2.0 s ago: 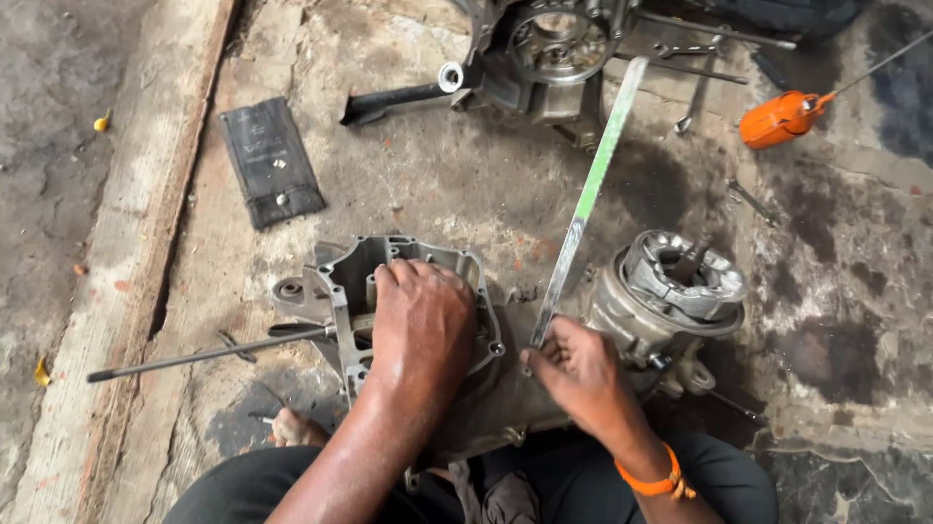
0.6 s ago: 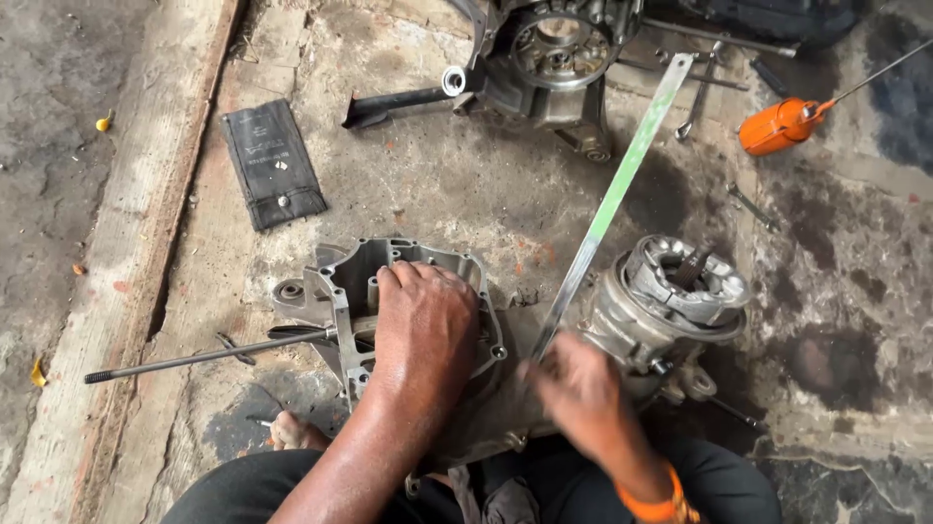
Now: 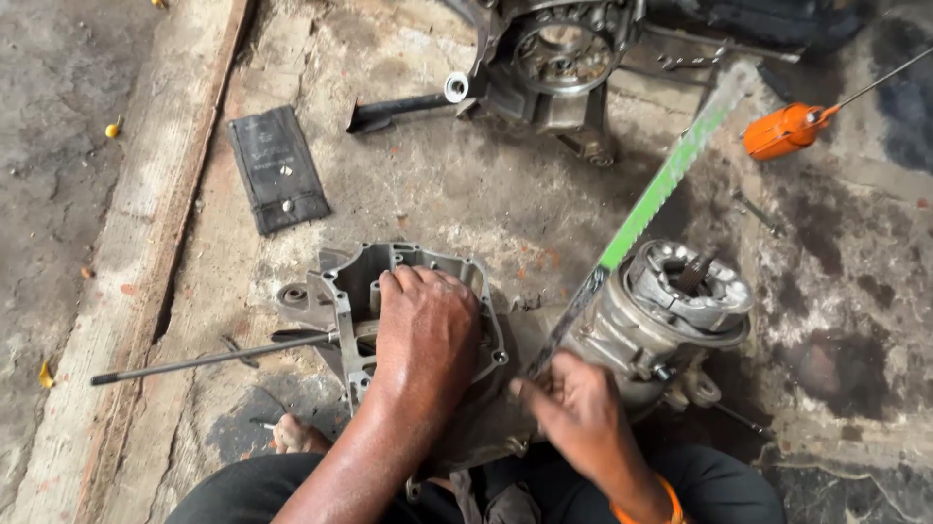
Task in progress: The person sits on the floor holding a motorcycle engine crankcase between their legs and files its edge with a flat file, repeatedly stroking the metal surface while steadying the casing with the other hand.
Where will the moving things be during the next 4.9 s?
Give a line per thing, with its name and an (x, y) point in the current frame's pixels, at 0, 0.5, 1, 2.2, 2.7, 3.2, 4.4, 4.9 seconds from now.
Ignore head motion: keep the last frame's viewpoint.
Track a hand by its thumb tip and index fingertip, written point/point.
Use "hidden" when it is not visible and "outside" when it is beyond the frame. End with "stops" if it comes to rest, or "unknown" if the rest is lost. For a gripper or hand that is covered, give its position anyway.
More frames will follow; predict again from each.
green and silver hacksaw blade: (627, 237) (614, 240) (617, 221) (673, 256) (608, 453) (811, 508) (734, 518) (730, 500)
left hand: (451, 318)/(423, 291) (448, 323)/(427, 284) (447, 318)/(421, 287) (457, 324)/(436, 276) (458, 321)/(438, 288) (465, 316)/(442, 288) stops
right hand: (517, 389)/(538, 396) (511, 395)/(530, 404) (521, 380)/(556, 397) (545, 389)/(541, 374) (658, 355)/(618, 320) (616, 449)/(604, 418) (568, 462)/(551, 429) (569, 444)/(556, 418)

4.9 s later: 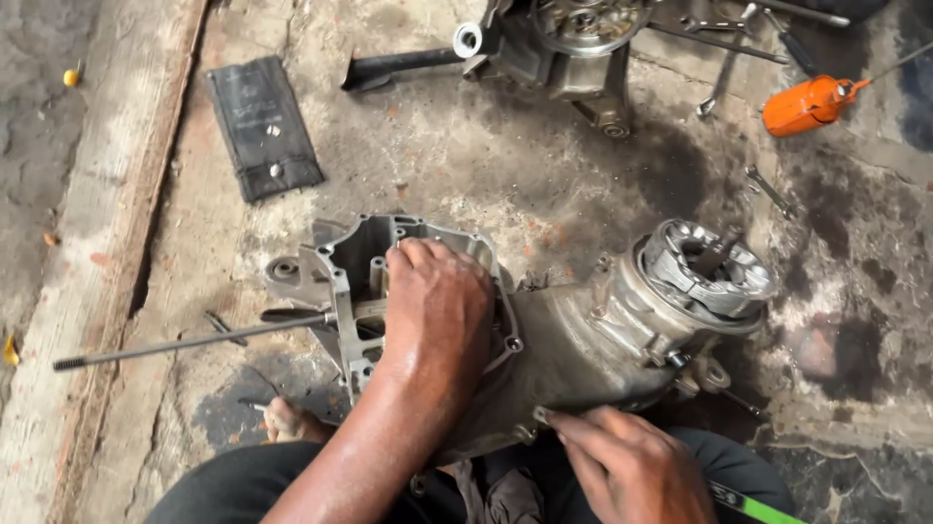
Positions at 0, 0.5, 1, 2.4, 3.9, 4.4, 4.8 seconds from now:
green and silver hacksaw blade: (736, 502) (736, 515) (744, 512) hidden hidden outside outside
left hand: (464, 295)/(442, 264) (463, 304)/(435, 263) (455, 300)/(435, 270) (494, 308)/(462, 266) (500, 310)/(475, 270) (510, 306)/(480, 267) (512, 309)/(487, 272)
right hand: (568, 441)/(555, 414) (568, 451)/(552, 419) (571, 446)/(554, 419) (566, 437)/(562, 396) (577, 420)/(589, 385) (581, 418)/(590, 382) (570, 423)/(576, 389)

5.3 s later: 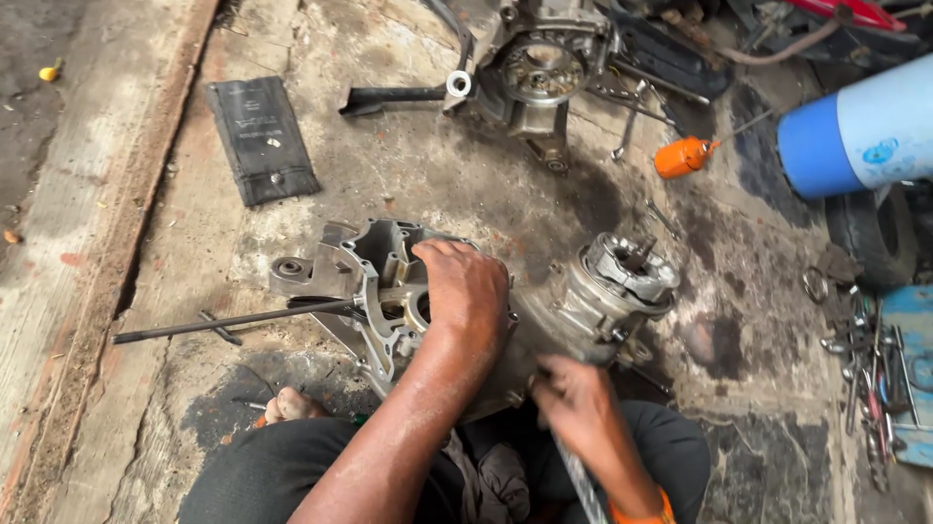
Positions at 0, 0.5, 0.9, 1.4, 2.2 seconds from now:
green and silver hacksaw blade: (586, 492) (595, 495) (588, 493) (588, 496) (618, 499)
right hand: (534, 385)/(536, 362) (549, 386)/(542, 354) (538, 395)/(533, 359) (540, 389)/(531, 352) (554, 374)/(547, 345)

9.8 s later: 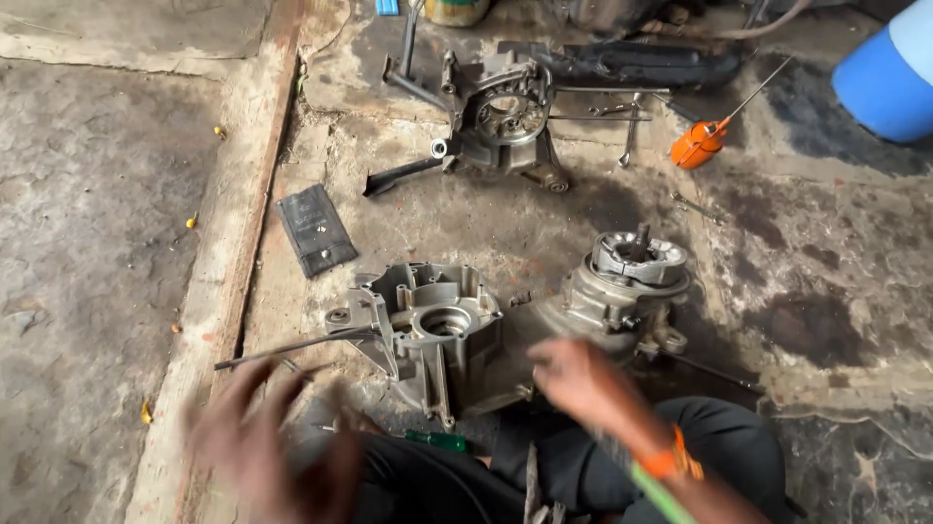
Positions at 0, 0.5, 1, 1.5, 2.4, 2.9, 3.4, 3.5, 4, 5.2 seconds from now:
green and silver hacksaw blade: (649, 486) (603, 464) (617, 465) hidden hidden hidden hidden (658, 472) hidden (651, 238)
left hand: (315, 397)/(300, 374) (508, 272)/(477, 250) (493, 284)/(478, 272) (491, 285)/(477, 276) (503, 289)/(480, 276) (492, 290)/(480, 276) (493, 292)/(480, 277) (493, 292)/(479, 276) (499, 273)/(477, 256) (497, 287)/(473, 268)
right hand: (545, 369)/(536, 350) (555, 364)/(554, 342) (561, 371)/(556, 350) (554, 372)/(555, 361) (555, 385)/(556, 362) (559, 382)/(556, 365) (560, 379)/(555, 358) (570, 362)/(566, 339) (602, 320)/(586, 309) (594, 307)/(585, 303)

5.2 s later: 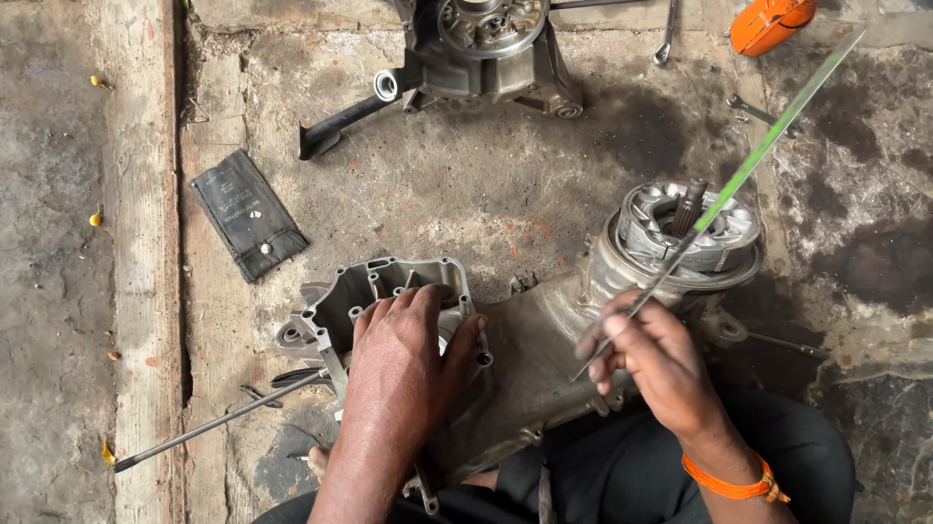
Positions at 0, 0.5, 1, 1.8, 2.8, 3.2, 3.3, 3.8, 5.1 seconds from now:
green and silver hacksaw blade: (706, 221) (705, 243) (674, 250) (694, 248) (684, 272) (715, 242) (689, 272) (719, 254) (713, 363)
right hand: (617, 324)/(604, 313) (570, 359)/(577, 345) (567, 356)/(574, 348) (562, 362)/(571, 348) (563, 359)/(570, 350) (561, 353)/(575, 346) (548, 367)/(562, 362) (565, 355)/(566, 347) (651, 366)/(640, 353)

